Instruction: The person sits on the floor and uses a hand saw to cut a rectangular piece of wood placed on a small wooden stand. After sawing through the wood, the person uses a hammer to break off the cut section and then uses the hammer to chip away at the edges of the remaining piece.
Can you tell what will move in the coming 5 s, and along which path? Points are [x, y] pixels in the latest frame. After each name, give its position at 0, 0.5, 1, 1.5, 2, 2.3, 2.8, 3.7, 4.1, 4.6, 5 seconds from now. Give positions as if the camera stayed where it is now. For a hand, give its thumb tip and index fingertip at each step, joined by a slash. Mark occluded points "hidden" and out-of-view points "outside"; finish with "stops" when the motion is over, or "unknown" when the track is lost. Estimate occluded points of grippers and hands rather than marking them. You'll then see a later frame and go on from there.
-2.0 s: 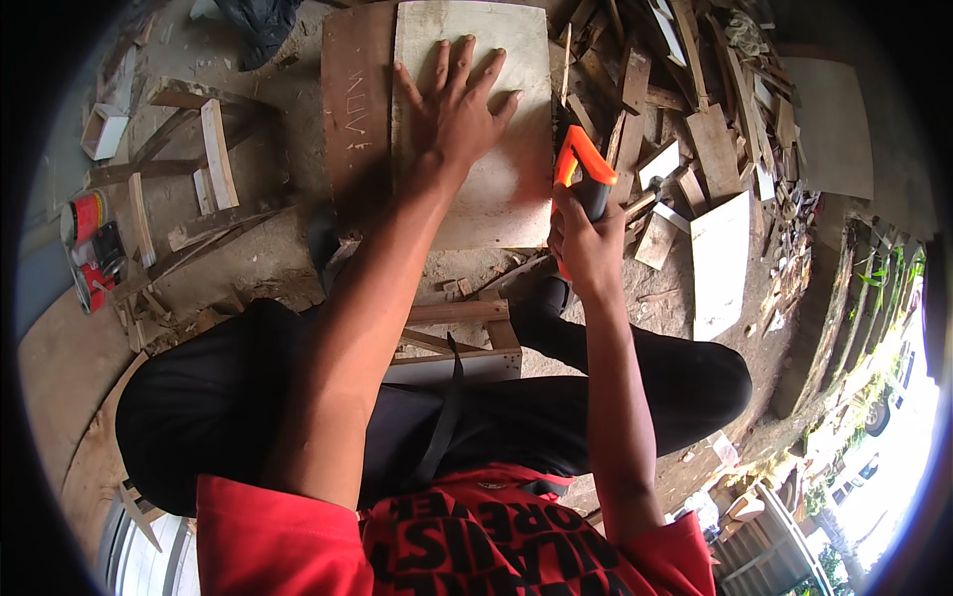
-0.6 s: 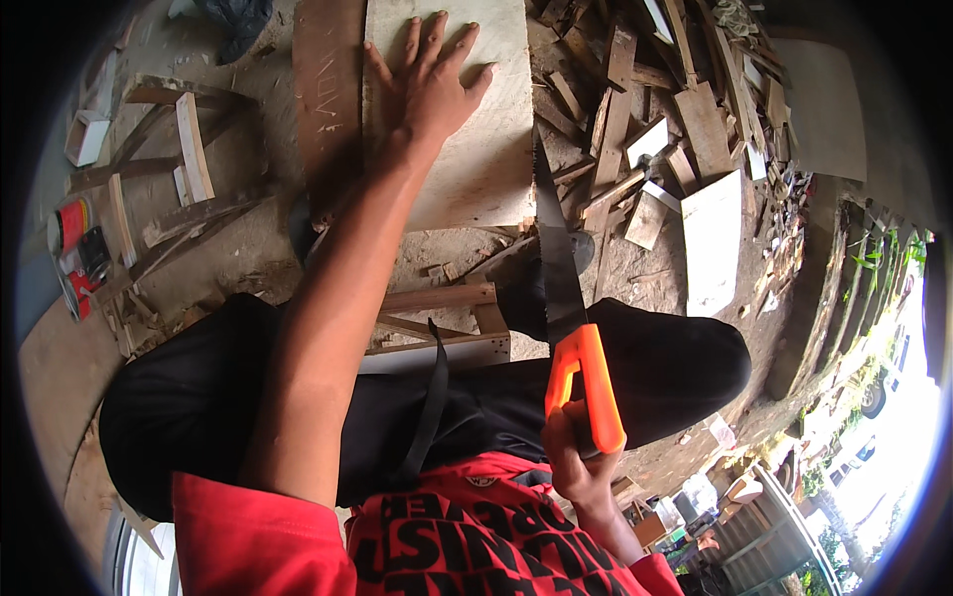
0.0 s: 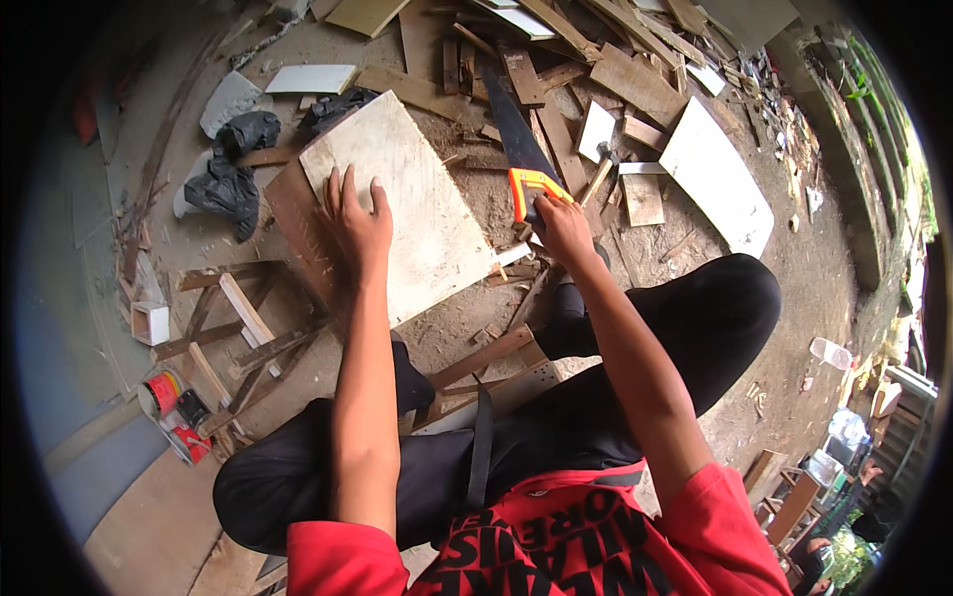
hand saw with orange handle: [521, 153] [428, 184] stops
rectangular plywood board: [399, 206] [390, 196] [322, 191] [329, 179] [310, 257] [301, 234] [256, 240] [260, 242] [260, 241] [265, 237] [268, 237]
claw hammer with wooden handle: [600, 171] [600, 171] [602, 173] [604, 174] [607, 176] [582, 97] [316, 154] [409, 95] [374, 121] [387, 132] [401, 134]
left hand: [383, 183]/[350, 164] [360, 235]/[335, 226] [244, 225]/[207, 194] [202, 283]/[197, 264] [237, 303]/[236, 270] [214, 292]/[207, 273] [219, 252]/[202, 234] [249, 247]/[216, 217] [256, 250]/[233, 194] [256, 248]/[231, 201] [253, 250]/[227, 209]
right hand: [537, 226]/[540, 212] [452, 219]/[464, 210] [456, 153]/[451, 122] [581, 174]/[608, 188] [588, 178]/[590, 188] [569, 117]/[573, 128] [403, 253]/[390, 167] [428, 188]/[439, 139] [408, 190]/[408, 140] [415, 192]/[405, 143] [418, 197]/[411, 160]

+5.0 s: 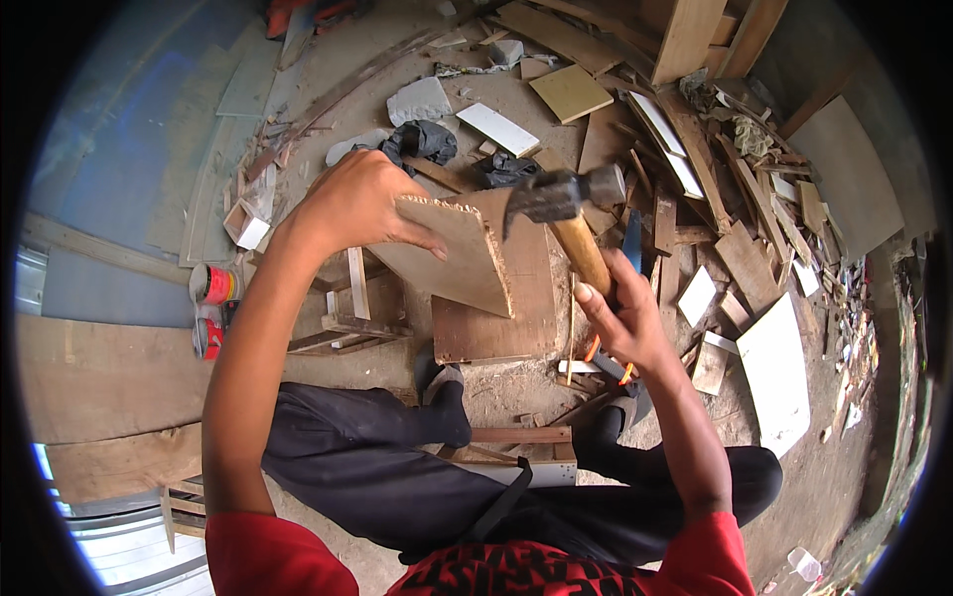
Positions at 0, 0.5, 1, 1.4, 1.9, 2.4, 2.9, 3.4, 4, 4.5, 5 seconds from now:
rectangular plywood board: [451, 253] [452, 258] [453, 252] [452, 256] [452, 261] [447, 258] [447, 259] [452, 260] [424, 234] [413, 226] [417, 230]
claw hammer with wooden handle: [576, 238] [573, 258] [547, 335] [555, 267] [552, 283] [550, 281] [552, 291] [544, 313] [541, 295] [580, 279] [563, 280]
left hand: [437, 255]/[428, 211] [435, 257]/[425, 215] [439, 254]/[426, 212] [442, 254]/[405, 216] [438, 261]/[416, 222] [432, 257]/[410, 218] [435, 260]/[411, 222] [431, 257]/[404, 220] [396, 216]/[381, 184] [352, 221]/[341, 196] [345, 224]/[335, 204]
right hand: [572, 291]/[577, 262] [566, 302]/[571, 289] [552, 357]/[562, 356] [547, 296]/[560, 303] [552, 305]/[568, 312] [554, 309]/[572, 310] [546, 316]/[562, 308] [556, 336]/[572, 336] [544, 323]/[556, 327] [573, 304]/[578, 319] [549, 300]/[540, 320]

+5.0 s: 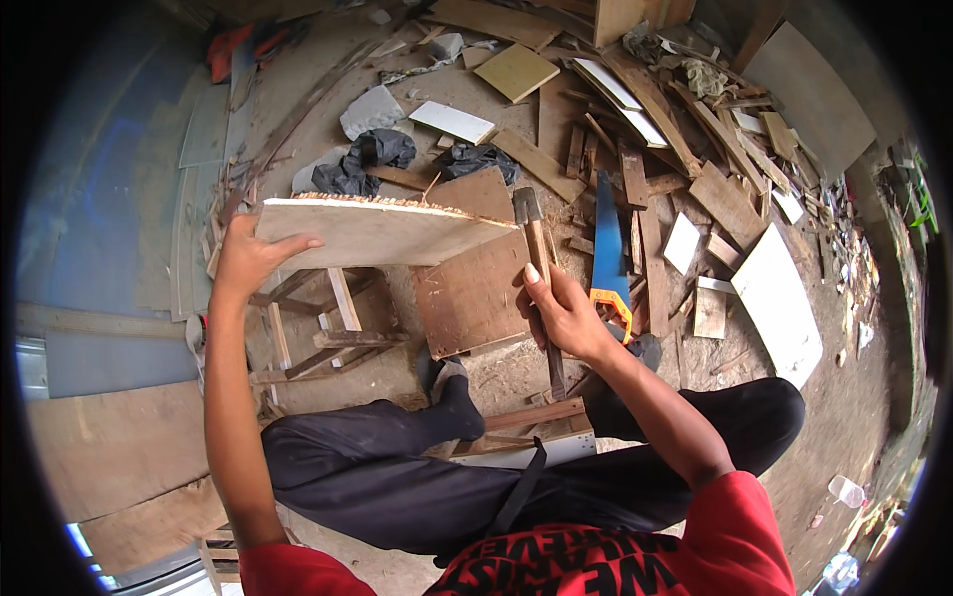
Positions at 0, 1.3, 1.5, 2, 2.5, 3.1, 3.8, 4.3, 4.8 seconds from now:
rectangular plywood board: [384, 231] [374, 247] [375, 243] [375, 243] [377, 242] [375, 238] [353, 239] [429, 211] [415, 150]
claw hammer with wooden handle: [538, 250] [487, 274] [490, 278] [487, 278] [487, 285] [489, 273] [568, 375] stops
left hand: [314, 240]/[301, 223] [358, 240]/[334, 225] [358, 239]/[332, 225] [359, 241]/[334, 223] [359, 241]/[336, 225] [359, 237]/[338, 217] [240, 234]/[224, 203] [387, 175]/[447, 197] [426, 199]/[449, 193]
right hand: [526, 272]/[523, 295] [500, 297]/[511, 305] [500, 300]/[513, 308] [498, 303]/[511, 310] [495, 310]/[508, 312] [501, 300]/[516, 302] [529, 235]/[534, 191] [552, 281]/[540, 256] [542, 285]/[546, 275]

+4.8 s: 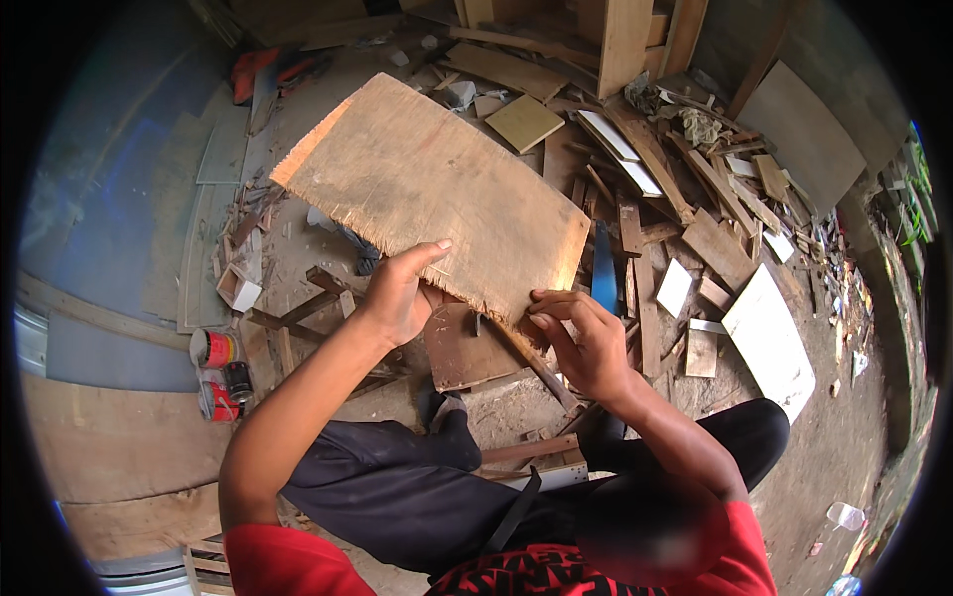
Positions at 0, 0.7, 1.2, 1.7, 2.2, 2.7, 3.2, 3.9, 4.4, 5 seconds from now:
rectangular plywood board: [435, 197] [434, 197] [440, 203] [435, 231] [463, 228] [444, 238] [410, 236] [398, 212] [399, 217] [412, 236]
wide veneer strip: hidden [596, 250] [593, 252] [580, 267] [587, 279] [566, 289] [636, 255] hidden hidden hidden
small veneer sliver: hidden hidden hidden hidden hidden hidden hidden hidden [520, 305] [557, 266]
left hand: [442, 241]/[461, 237] [430, 249]/[449, 234] [441, 267]/[454, 248] [441, 268]/[454, 259] [473, 296]/[476, 313] [441, 278]/[448, 285] [348, 243]/[351, 246] [368, 223]/[376, 227] [392, 238]/[395, 236] [377, 239]/[383, 236]
right hand: [540, 319]/[543, 311] [643, 236]/[627, 247] [633, 233]/[623, 247] [594, 234]/[593, 249] [613, 249]/[618, 265] [578, 258]/[600, 240] [643, 253]/[633, 260] [487, 327]/[486, 285] [540, 289]/[536, 287] [515, 358]/[550, 258]

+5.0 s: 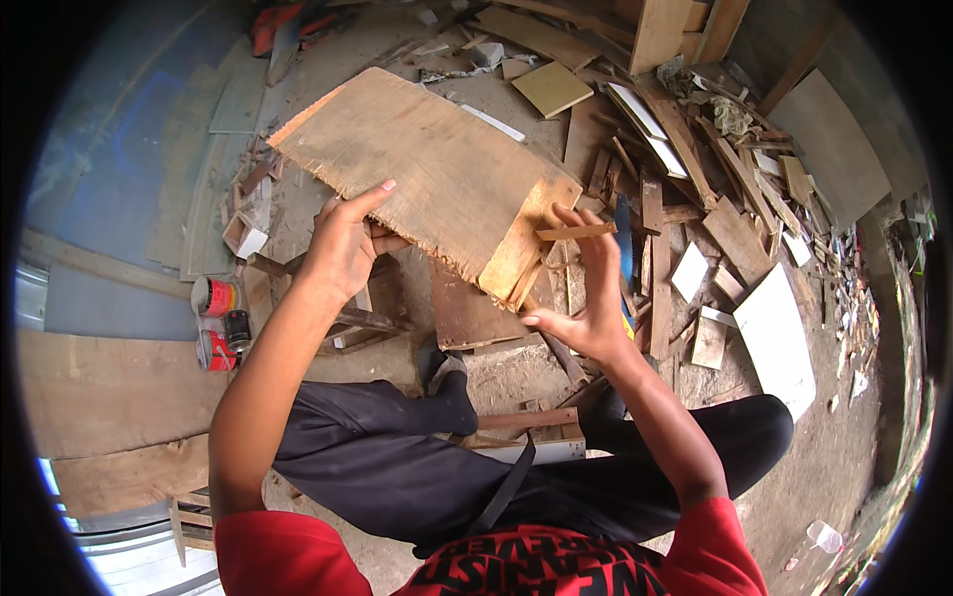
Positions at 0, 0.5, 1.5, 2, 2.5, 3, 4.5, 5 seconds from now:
rectangular plywood board: [429, 182] [423, 191] [287, 157] [452, 168] [316, 119] [465, 365] [472, 352] [473, 360]
small veneer sliver: [575, 232] [622, 290] [622, 290] [622, 290] [622, 290] hidden hidden hidden
long brown veneer strip: hidden hidden hidden hidden hidden hidden [445, 370] [545, 225]
left hand: [391, 181]/[398, 180] [389, 192]/[399, 191] [281, 187]/[280, 182] [425, 208]/[415, 183] [273, 156]/[270, 145] [418, 294]/[436, 263] [474, 239]/[456, 252] [462, 236]/[447, 251]
right hand: [528, 318]/[575, 216] [496, 329]/[491, 285] [641, 223]/[625, 228] [485, 295]/[508, 293] [606, 187]/[630, 196] [475, 309]/[491, 256] [480, 405]/[487, 392] [600, 233]/[615, 219]

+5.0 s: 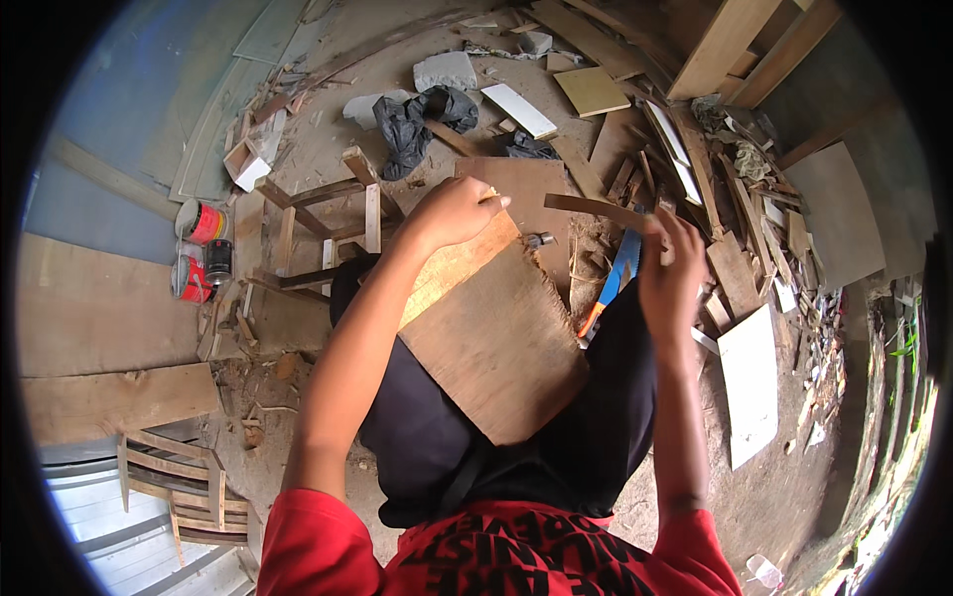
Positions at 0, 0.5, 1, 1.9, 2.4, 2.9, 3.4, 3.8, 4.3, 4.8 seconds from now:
left hand: [506, 201]/[483, 214] [503, 202]/[476, 216] [503, 202]/[476, 215] [501, 201]/[471, 215] [486, 202]/[463, 216] [482, 201]/[453, 215] stops
right hand: [647, 230]/[660, 221] [519, 248]/[526, 239] [518, 303]/[526, 297] [557, 258]/[572, 234] [519, 277]/[525, 269] [608, 341]/[604, 336] [512, 295]/[520, 283] [603, 228]/[614, 214] [523, 284]/[532, 281] [633, 202]/[634, 195]

